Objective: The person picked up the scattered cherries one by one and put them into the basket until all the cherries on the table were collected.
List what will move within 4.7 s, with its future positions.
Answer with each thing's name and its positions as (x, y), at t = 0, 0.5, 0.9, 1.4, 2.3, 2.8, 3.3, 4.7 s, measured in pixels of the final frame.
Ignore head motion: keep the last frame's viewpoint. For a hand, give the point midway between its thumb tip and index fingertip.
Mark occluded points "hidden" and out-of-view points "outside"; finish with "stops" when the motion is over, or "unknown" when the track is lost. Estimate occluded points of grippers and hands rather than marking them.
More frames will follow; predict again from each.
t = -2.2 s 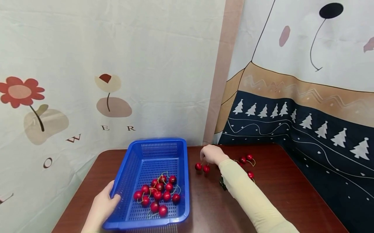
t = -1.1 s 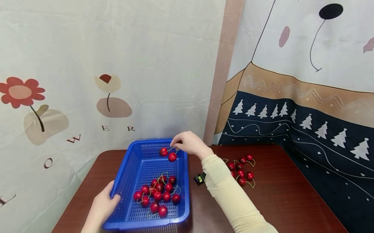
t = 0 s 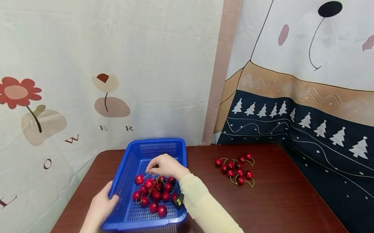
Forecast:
pair of red cherries: (144, 181) (147, 195) (149, 205) (151, 213) stops
right hand: (143, 173) (142, 187) (145, 195) (144, 190) (155, 165) (175, 158) (198, 164) (246, 182)

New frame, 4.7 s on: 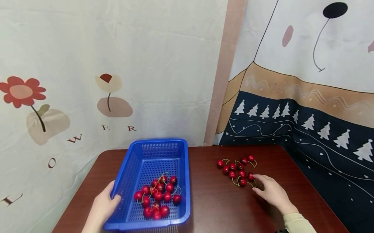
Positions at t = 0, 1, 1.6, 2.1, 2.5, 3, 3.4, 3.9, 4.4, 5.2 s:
pair of red cherries: (247, 180) (248, 183) (246, 179) (229, 174) (212, 172) (187, 176) (172, 190) (169, 203) (173, 209) (171, 210)
right hand: (248, 183) (249, 189) (247, 181) (230, 176) (214, 176) (189, 177) (173, 188) (168, 197) (170, 200) (173, 191)

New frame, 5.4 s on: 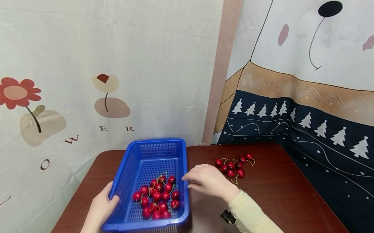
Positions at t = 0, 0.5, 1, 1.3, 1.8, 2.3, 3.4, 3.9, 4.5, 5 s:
pair of red cherries: (236, 173) (236, 173) (236, 173) (236, 173) (236, 173) (236, 173) (233, 176) (226, 179) (201, 171) (174, 168)
right hand: (180, 185) (203, 178) (219, 180) (226, 183) (229, 184) (229, 186) (232, 183) (227, 177) (199, 165) (173, 159)

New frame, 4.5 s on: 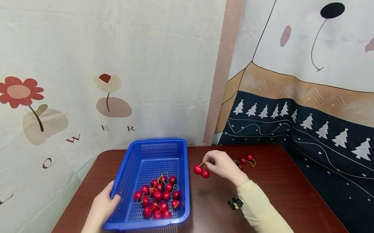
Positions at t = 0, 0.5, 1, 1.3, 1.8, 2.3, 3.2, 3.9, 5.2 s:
pair of red cherries: (202, 172) (175, 168) (160, 170) (159, 176) (158, 179) (162, 189) stops
right hand: (200, 165) (174, 159) (159, 161) (157, 167) (156, 170) (157, 180) (150, 171) (178, 163) (219, 154)

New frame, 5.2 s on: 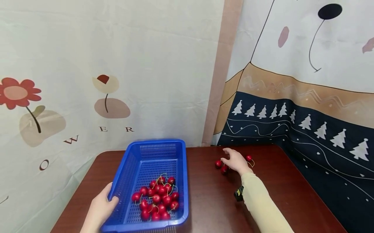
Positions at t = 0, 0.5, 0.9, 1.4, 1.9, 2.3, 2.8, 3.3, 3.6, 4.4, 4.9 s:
pair of red cherries: (221, 167) (221, 167) (221, 167) (221, 168) (216, 161) (208, 157) (188, 154) (164, 162) (157, 169) (151, 192) (154, 199)
right hand: (218, 155) (218, 159) (219, 160) (219, 161) (213, 153) (204, 148) (185, 145) (161, 151) (152, 159) (143, 181) (145, 190)

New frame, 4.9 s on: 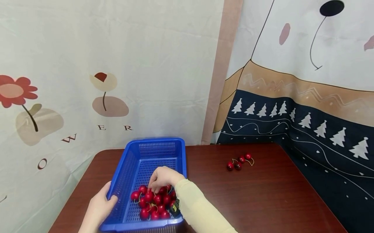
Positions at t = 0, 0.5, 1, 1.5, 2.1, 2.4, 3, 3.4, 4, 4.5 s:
pair of red cherries: (245, 159) (245, 159) (245, 159) (245, 159) (245, 159) (245, 159) (246, 158) (248, 164) (236, 154) (197, 161)
right hand: (144, 189) (146, 181) (162, 166) (196, 164) (237, 167) (244, 164) (245, 166) (249, 169) (237, 160) (199, 164)

